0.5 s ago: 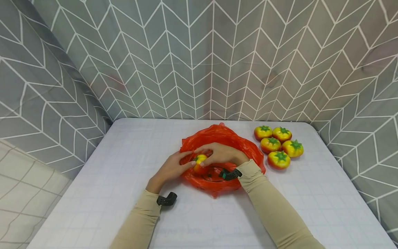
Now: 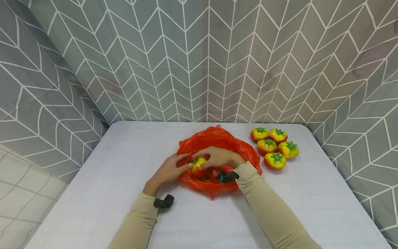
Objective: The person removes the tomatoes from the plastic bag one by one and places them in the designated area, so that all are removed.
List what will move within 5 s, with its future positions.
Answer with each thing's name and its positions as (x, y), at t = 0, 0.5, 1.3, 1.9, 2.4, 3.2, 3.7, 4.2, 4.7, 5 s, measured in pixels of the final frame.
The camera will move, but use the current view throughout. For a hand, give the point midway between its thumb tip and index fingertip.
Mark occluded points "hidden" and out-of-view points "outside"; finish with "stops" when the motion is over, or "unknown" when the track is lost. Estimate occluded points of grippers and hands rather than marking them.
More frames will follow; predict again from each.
yellow-red tomato with green stem: (199, 165) (203, 161) (214, 154) (229, 151) (239, 150) (253, 148) (263, 147) (267, 147) (275, 148) (282, 148)
right hand: (193, 164) (200, 160) (213, 152) (230, 150) (240, 149) (255, 147) (266, 146) (270, 145) (278, 145) (285, 146)

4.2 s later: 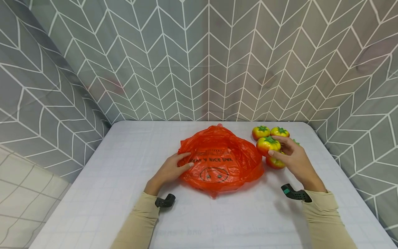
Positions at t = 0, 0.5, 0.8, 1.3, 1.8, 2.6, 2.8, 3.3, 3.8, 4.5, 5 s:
yellow-red tomato with green stem: (269, 146) (277, 146) (284, 146) (293, 149) (300, 151) (302, 155) (302, 157) (301, 162) (302, 165) stops
right hand: (271, 144) (280, 144) (287, 144) (297, 146) (304, 149) (306, 155) (306, 157) (304, 161) (305, 166) (303, 163) (303, 160)

